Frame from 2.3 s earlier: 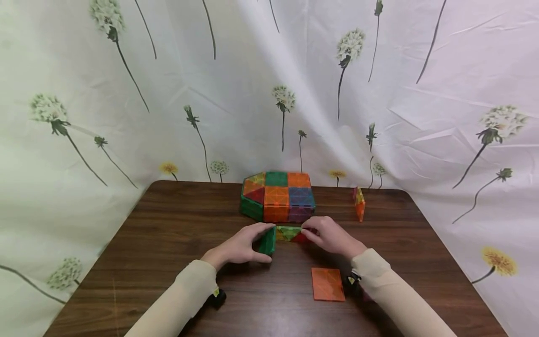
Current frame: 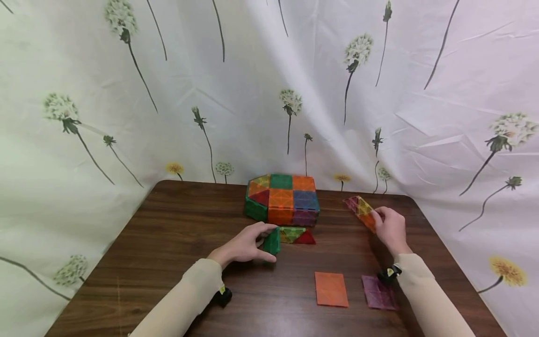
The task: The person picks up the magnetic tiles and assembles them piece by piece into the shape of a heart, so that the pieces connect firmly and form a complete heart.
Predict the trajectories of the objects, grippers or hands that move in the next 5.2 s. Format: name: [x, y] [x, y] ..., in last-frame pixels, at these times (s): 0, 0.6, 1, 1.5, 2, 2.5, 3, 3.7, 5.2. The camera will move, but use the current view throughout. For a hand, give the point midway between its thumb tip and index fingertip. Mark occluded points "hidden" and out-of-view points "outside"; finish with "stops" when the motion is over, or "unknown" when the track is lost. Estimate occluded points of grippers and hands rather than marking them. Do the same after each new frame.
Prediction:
purple, yellow and orange tile trapezoid: [361, 211] [354, 216] [343, 223] [323, 237] [309, 248] [300, 250] [294, 253] [294, 258] [294, 258]
orange square magnetic tile: [332, 289] [332, 289] [332, 289] [332, 289] [332, 289] [332, 289] [332, 289] [332, 289] [321, 244]
right hand: [362, 212] [356, 218] [346, 224] [326, 236] [310, 244] [301, 246] [293, 250] [309, 262] [309, 245]

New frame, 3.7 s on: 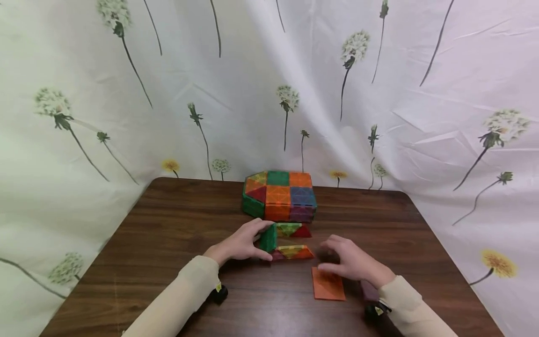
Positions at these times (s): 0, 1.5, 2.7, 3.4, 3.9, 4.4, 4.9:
orange square magnetic tile: [328, 284] [318, 240] [311, 241] stops
right hand: [306, 258] [306, 241] [298, 243] [300, 243] [301, 243] [300, 243] [319, 250]

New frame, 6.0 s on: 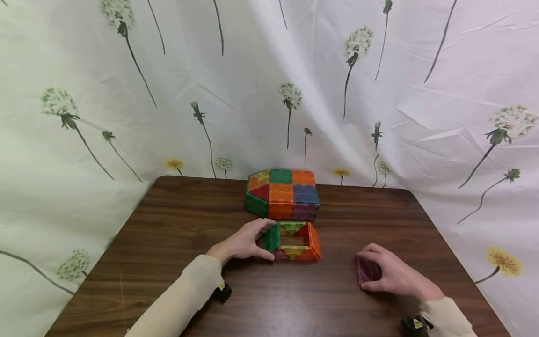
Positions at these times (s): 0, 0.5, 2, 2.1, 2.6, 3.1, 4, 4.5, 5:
green square magnetic tile: [273, 237] [272, 238] [273, 238] [273, 238] [275, 238] [275, 238] [273, 235] [273, 225] [273, 220]
green, yellow and red tile trapezoid: [293, 228] [293, 228] hidden hidden hidden hidden [294, 225] [293, 220] [294, 214]
orange square magnetic tile: [315, 241] [315, 241] [315, 241] [315, 241] [315, 241] [315, 241] [316, 232] [313, 225] [312, 220]
purple square magnetic tile: [368, 271] [339, 248] [295, 235] [296, 235] [296, 235] [296, 235] [296, 246] [295, 238] [294, 233]
left hand: [265, 239] [265, 239] [265, 240] [265, 240] [269, 240] [268, 240] [272, 229] [271, 221] [271, 217]
right hand: [345, 270] [318, 249] [290, 234] [296, 237] [299, 240] [301, 242] [299, 229] [298, 222] [296, 219]

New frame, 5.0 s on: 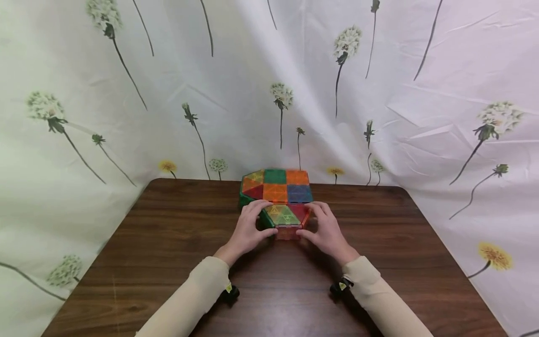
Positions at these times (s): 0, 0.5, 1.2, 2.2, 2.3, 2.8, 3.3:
green, yellow and red tile trapezoid: [287, 214] [287, 214] [280, 214] [263, 210] [262, 210] [260, 208] hidden
orange square magnetic tile: [306, 219] [304, 226] [298, 229] [271, 234] [271, 234] [267, 232] hidden
purple square magnetic tile: [288, 233] [289, 232] [279, 234] [249, 226] [249, 226] [246, 221] hidden
large multicolored magnetic tile box: [276, 189] [276, 189] [278, 189] [285, 195] [285, 196] [287, 196] hidden
left hand: [265, 217] [267, 217] [259, 218] [250, 216] [251, 216] [247, 213] unknown
right hand: [290, 218] [292, 205] [289, 208] [288, 210] [294, 204] [301, 201] unknown

